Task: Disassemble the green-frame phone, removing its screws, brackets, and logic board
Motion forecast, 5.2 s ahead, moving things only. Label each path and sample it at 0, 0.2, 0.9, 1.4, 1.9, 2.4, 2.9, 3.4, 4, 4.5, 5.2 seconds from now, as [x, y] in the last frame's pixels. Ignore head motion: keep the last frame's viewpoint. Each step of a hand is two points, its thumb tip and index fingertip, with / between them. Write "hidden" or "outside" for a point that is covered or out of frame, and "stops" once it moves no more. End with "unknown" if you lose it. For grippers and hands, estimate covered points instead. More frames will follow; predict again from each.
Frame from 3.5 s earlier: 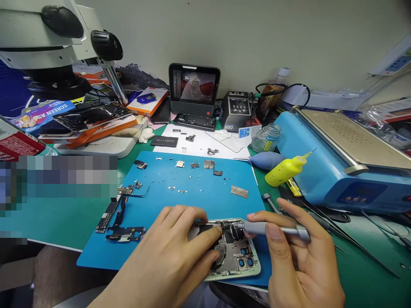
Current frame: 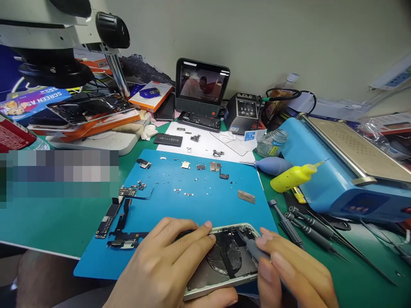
green-frame phone housing: [209, 261] [210, 260] [212, 260] [211, 260] [211, 262] [212, 263] [214, 268] [217, 265] [217, 265] [209, 264] [207, 268]
gray precision screwdriver: hidden [273, 266] [279, 270] [278, 269] [279, 274] [311, 259] [307, 260] [321, 267] [321, 267] [302, 291] [270, 272]
wireless charging coil with flex cable: [225, 256] [225, 256] [227, 255] [224, 257] [224, 257] [218, 262] [221, 271] [218, 262] [218, 262] [215, 261] [217, 265]
left hand: [237, 284]/[218, 238] [237, 283]/[218, 237] [237, 285]/[218, 237] [238, 286]/[218, 237] [236, 286]/[219, 238] [205, 286]/[219, 233] [224, 223]/[225, 234] [208, 184]/[213, 186] [227, 296]/[228, 230] [203, 301]/[209, 238] [206, 307]/[210, 239]

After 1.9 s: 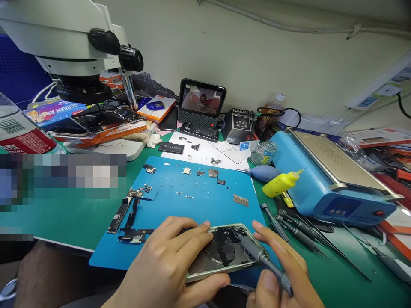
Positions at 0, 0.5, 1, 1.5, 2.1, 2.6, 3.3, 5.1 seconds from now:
green-frame phone housing: [209, 252] [210, 258] [211, 261] [214, 258] [214, 258] [207, 257] [205, 261] hidden
gray precision screwdriver: [265, 261] [291, 250] [288, 251] [299, 256] [299, 256] [283, 275] [258, 260] hidden
wireless charging coil with flex cable: [220, 248] [214, 258] [217, 263] [215, 256] [215, 256] [212, 255] [214, 257] hidden
left hand: [229, 267]/[216, 233] [202, 280]/[216, 230] [220, 221]/[221, 231] [207, 188]/[211, 190] [222, 284]/[223, 227] [201, 290]/[207, 235] [204, 293]/[208, 235] unknown
right hand: [257, 254]/[258, 233] [281, 239]/[300, 226] [283, 245]/[289, 228] [295, 244]/[296, 232] [291, 249]/[302, 235] [263, 254]/[264, 247] [250, 253]/[250, 258] unknown

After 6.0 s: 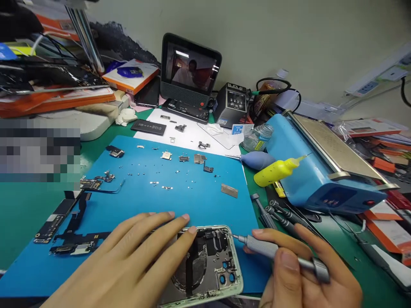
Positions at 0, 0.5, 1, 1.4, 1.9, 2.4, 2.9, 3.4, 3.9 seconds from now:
gray precision screwdriver: hidden [275, 245] [269, 241] [276, 242] [283, 246] [272, 240] [276, 245] [281, 251] [283, 251]

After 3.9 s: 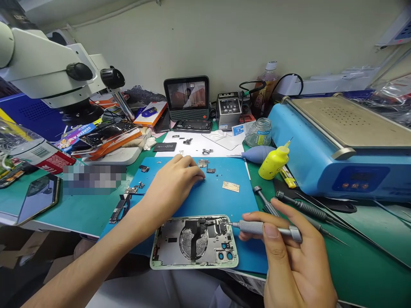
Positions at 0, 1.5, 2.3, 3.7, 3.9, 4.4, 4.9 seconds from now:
green-frame phone housing: [195, 242] [190, 242] [184, 241] [188, 242] [188, 241] [191, 244] [193, 248]
gray precision screwdriver: [266, 229] [279, 253] [235, 263] [296, 206] [317, 236] [318, 238] [319, 239]
long metal tweezers: [363, 235] [363, 235] [363, 235] [363, 235] [363, 235] [363, 235] [325, 206]
wireless charging coil with flex cable: [194, 240] [189, 244] [178, 243] [182, 241] [184, 239] [187, 238] [190, 242]
left hand: [196, 175]/[201, 178] [186, 249]/[190, 245] [184, 254]/[191, 238] [175, 237]/[191, 234] [174, 240]/[193, 236] [179, 232]/[196, 229] [182, 230]/[201, 230]
right hand: [268, 220]/[269, 202] [249, 239]/[244, 212] [204, 251]/[208, 268] [296, 208]/[296, 184] [299, 224]/[290, 204] [268, 215]/[273, 208] [332, 205]/[325, 208]

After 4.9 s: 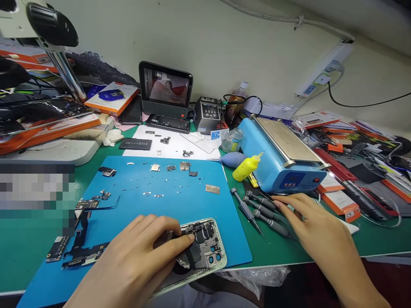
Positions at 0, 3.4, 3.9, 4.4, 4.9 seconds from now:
green-frame phone housing: [182, 257] [185, 248] stops
long metal tweezers: [273, 198] [241, 212] [236, 213] [232, 214] [231, 192]
left hand: [170, 242]/[191, 237] [174, 235]/[193, 233] [184, 244]/[191, 234] [189, 248]/[191, 232] [193, 258]/[192, 233]
right hand: [281, 199]/[273, 200] [224, 212]/[214, 220] unknown

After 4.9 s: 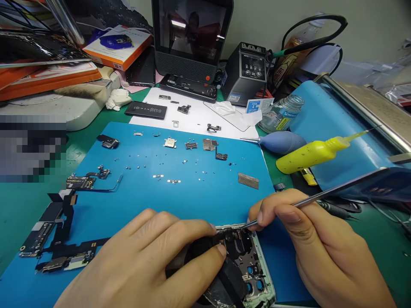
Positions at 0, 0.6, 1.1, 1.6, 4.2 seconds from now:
green-frame phone housing: [217, 272] [216, 274] [216, 279] [219, 282] [215, 291]
long metal tweezers: [308, 201] [331, 225] [284, 188] [309, 199] [393, 241]
left hand: [227, 298]/[222, 247] outside/[222, 246] outside/[222, 246] outside/[221, 248] unknown
right hand: [273, 198]/[261, 226] [277, 218]/[261, 232] [264, 185]/[252, 219] [281, 196]/[262, 226] [323, 215]/[285, 206]

